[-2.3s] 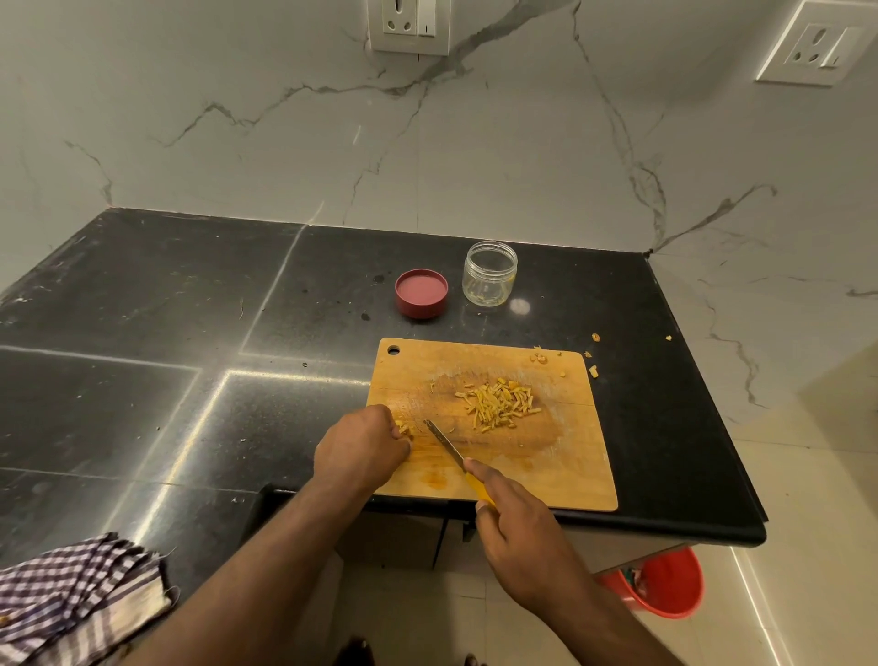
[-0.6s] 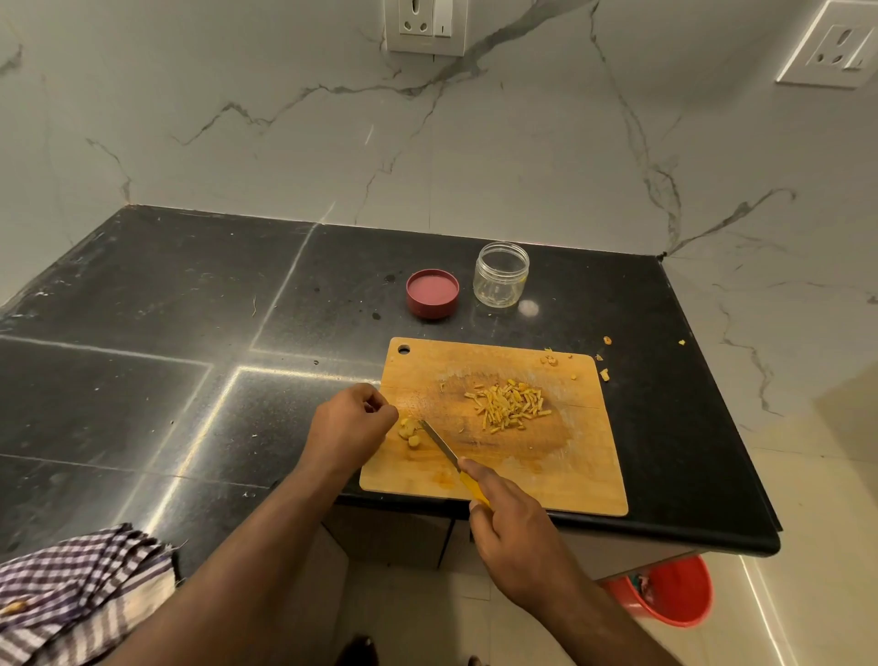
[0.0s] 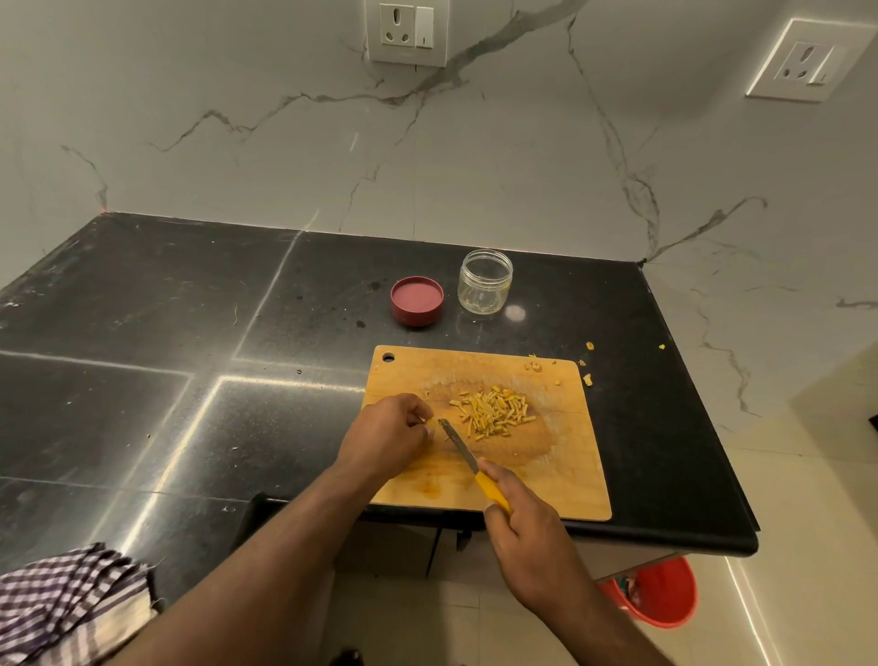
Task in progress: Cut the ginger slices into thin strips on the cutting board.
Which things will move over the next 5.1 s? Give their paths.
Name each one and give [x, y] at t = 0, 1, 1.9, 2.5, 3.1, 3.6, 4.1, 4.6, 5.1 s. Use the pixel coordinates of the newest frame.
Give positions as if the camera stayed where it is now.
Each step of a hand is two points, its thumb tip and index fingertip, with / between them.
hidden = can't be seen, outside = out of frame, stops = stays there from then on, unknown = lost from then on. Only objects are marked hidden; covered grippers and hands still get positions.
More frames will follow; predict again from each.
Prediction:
yellow-handled knife: [475, 467] [454, 456] [456, 457] [469, 463] [455, 467] [453, 455] [463, 465] [451, 457] [467, 466]
left hand: [429, 422]/[431, 408] [431, 419]/[426, 420] [428, 419]/[424, 430] [428, 420]/[424, 427] [430, 419]/[423, 426] [425, 421]/[424, 428] [428, 421]/[423, 429] [424, 420]/[421, 427] [416, 416]/[417, 419]
right hand: [488, 496]/[475, 451] [464, 494]/[460, 442] [461, 494]/[456, 443] [473, 504]/[471, 449] [461, 506]/[455, 454] [460, 491]/[455, 440] [472, 503]/[466, 451] [461, 494]/[452, 446] [479, 505]/[471, 453]

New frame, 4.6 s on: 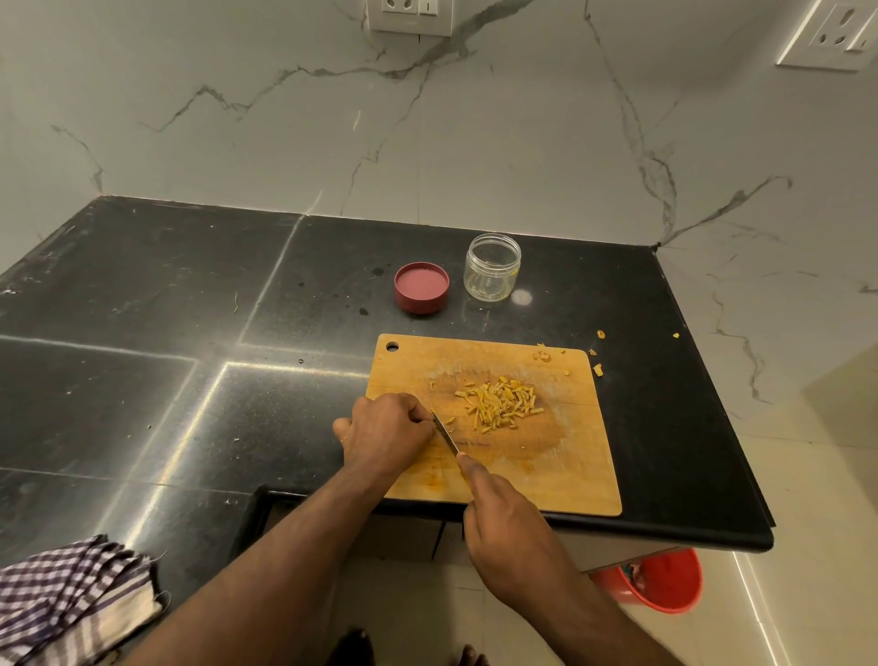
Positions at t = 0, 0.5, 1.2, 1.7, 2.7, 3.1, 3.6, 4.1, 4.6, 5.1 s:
yellow-handled knife: [457, 452] [473, 462] [458, 454] [473, 457] [488, 453] [473, 451] [464, 450] [466, 449] [472, 464] [461, 448]
ginger slice: hidden hidden hidden [400, 439] [437, 415] stops
left hand: [429, 412]/[426, 419] [420, 408]/[422, 412] [387, 419]/[393, 409] [411, 436]/[413, 426] [423, 403]/[432, 396] [439, 409]/[438, 406] [434, 408]/[433, 420] stops
right hand: [467, 490]/[458, 440] [485, 502]/[478, 449] [477, 491]/[469, 440] [486, 496]/[476, 447] [501, 491]/[492, 443] [481, 488]/[475, 437] [474, 495]/[465, 439] [473, 488]/[469, 434] [479, 504]/[474, 450] [465, 485]/[462, 433]

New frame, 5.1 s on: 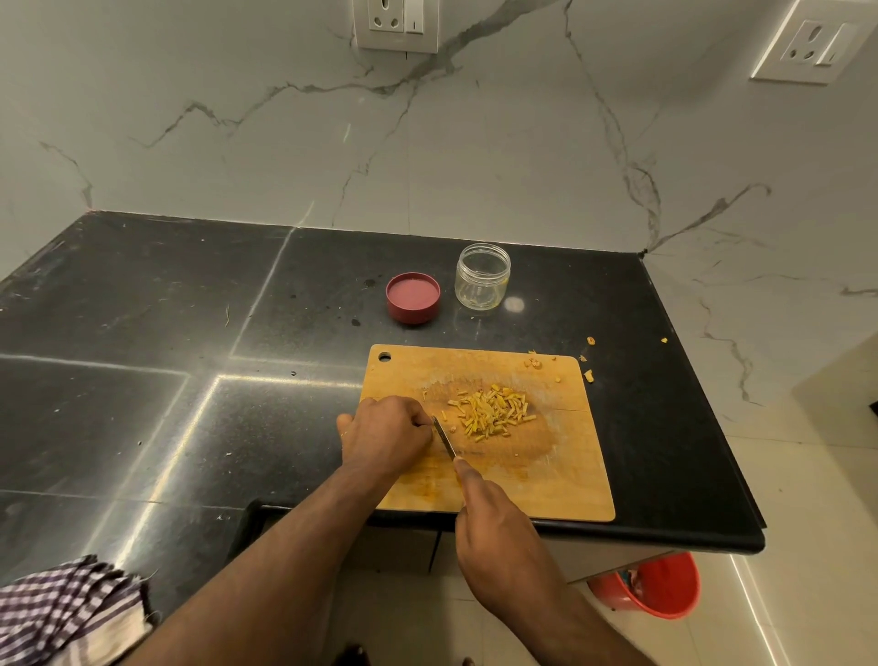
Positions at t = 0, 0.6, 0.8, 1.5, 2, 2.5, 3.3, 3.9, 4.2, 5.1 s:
yellow-handled knife: [454, 457] [458, 459] [453, 455] [474, 464] [492, 454] [466, 462] [473, 472] [489, 468] [483, 469] [455, 448]
ginger slice: hidden hidden hidden hidden hidden hidden [388, 435] [419, 425] [432, 421] [433, 422]
left hand: [424, 418]/[425, 430] [424, 416]/[422, 426] [425, 415]/[421, 427] [418, 413]/[429, 406] [429, 408]/[437, 397] [369, 406]/[388, 394] [386, 447]/[381, 443] [420, 418]/[425, 413] [426, 406]/[432, 396] [427, 413]/[431, 415]
right hand: [459, 495]/[455, 442] [464, 498]/[459, 445] [460, 492]/[455, 442] [488, 500]/[478, 453] [507, 495]/[496, 448] [485, 499]/[476, 449] [485, 506]/[476, 459] [502, 504]/[490, 457] [493, 502]/[484, 455] [461, 488]/[456, 436]

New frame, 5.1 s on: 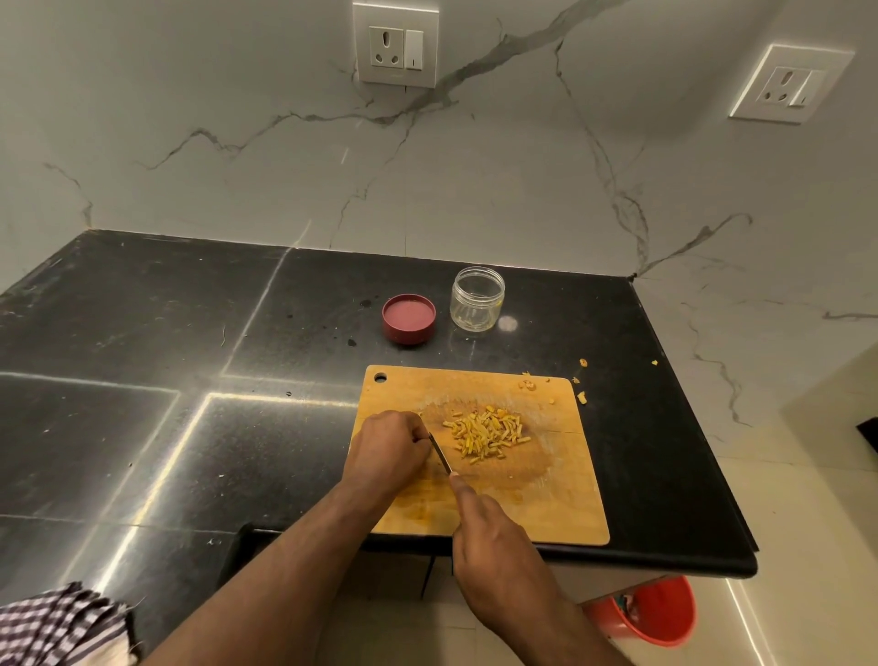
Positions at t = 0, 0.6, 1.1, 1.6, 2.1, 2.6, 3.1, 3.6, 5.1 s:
yellow-handled knife: [450, 471] [452, 473] [460, 486] [445, 475] [456, 487] [443, 482] [445, 481] [455, 493] [449, 494]
left hand: [422, 435]/[426, 436] [419, 437]/[426, 434] [419, 437]/[426, 438] [418, 439]/[423, 438] [417, 442]/[423, 436] [419, 442]/[420, 444] [416, 445]/[419, 447] [416, 445]/[419, 449] [381, 458]/[379, 454]
right hand: [457, 511]/[452, 458] [457, 511]/[453, 456] [463, 530]/[460, 472] [447, 513]/[444, 460] [460, 526]/[457, 470] [449, 528]/[444, 474] [447, 520]/[445, 467] [459, 532]/[454, 478] [465, 538]/[455, 485]

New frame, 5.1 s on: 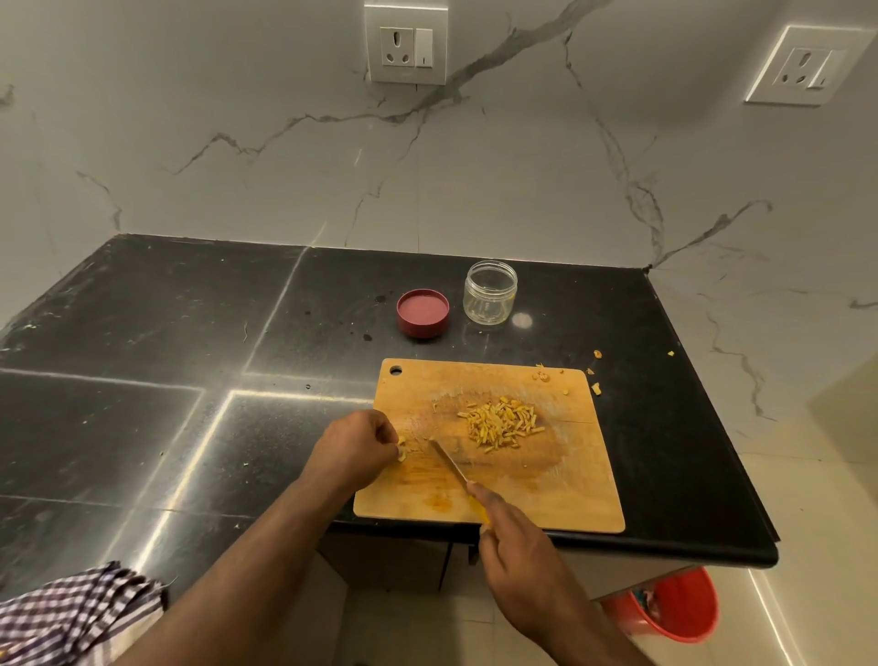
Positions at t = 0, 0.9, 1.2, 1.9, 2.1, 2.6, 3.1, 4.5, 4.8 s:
yellow-handled knife: [464, 481] [488, 478] [478, 475] [469, 484] [469, 471] [469, 487] [458, 467] [466, 478] [470, 482]
ginger slice: [402, 444] [440, 438] [443, 441] [445, 440] [445, 439] [444, 439] [441, 439] [448, 440] [448, 440]
left hand: [398, 447]/[395, 443] [431, 420]/[445, 411] [441, 431]/[442, 424] [436, 430]/[437, 439] [435, 432]/[438, 437] [436, 429]/[435, 436] [431, 428]/[428, 435] [403, 433]/[409, 426] [400, 438]/[403, 430]
right hand: [480, 522]/[470, 472] [498, 515]/[491, 465] [483, 511]/[480, 458] [474, 525]/[469, 469] [472, 509]/[470, 455] [474, 532]/[467, 477] [464, 506]/[460, 456] [481, 519]/[475, 468] [482, 526]/[473, 472]

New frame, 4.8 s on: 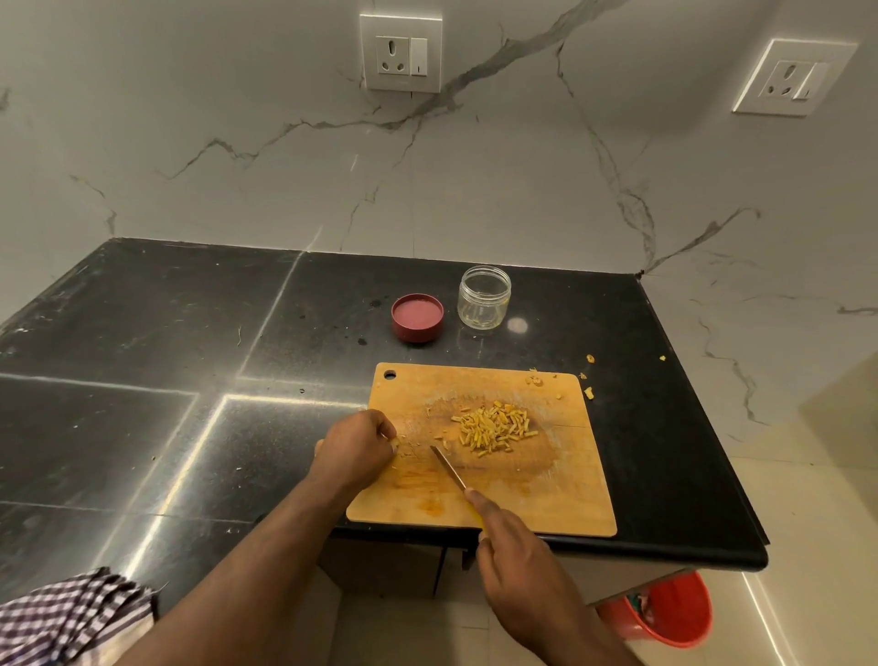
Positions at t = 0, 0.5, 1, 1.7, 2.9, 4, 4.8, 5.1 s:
yellow-handled knife: [462, 486] [473, 478] [455, 470] [453, 472] [461, 486] [494, 473] [535, 454] [576, 448]
ginger slice: [397, 445] [434, 440] stops
left hand: [394, 442]/[396, 434] [429, 436]/[437, 432] [427, 442]/[432, 443] [426, 439]/[430, 448] [426, 439]/[429, 444] [423, 426]/[430, 416] [419, 419]/[430, 389] [421, 418]/[432, 396]
right hand: [474, 529]/[465, 475] [484, 515]/[476, 464] [461, 508]/[457, 458] [457, 510]/[455, 459] [466, 528]/[461, 473] [500, 516]/[492, 462] [545, 483]/[539, 448] [573, 486]/[583, 446]

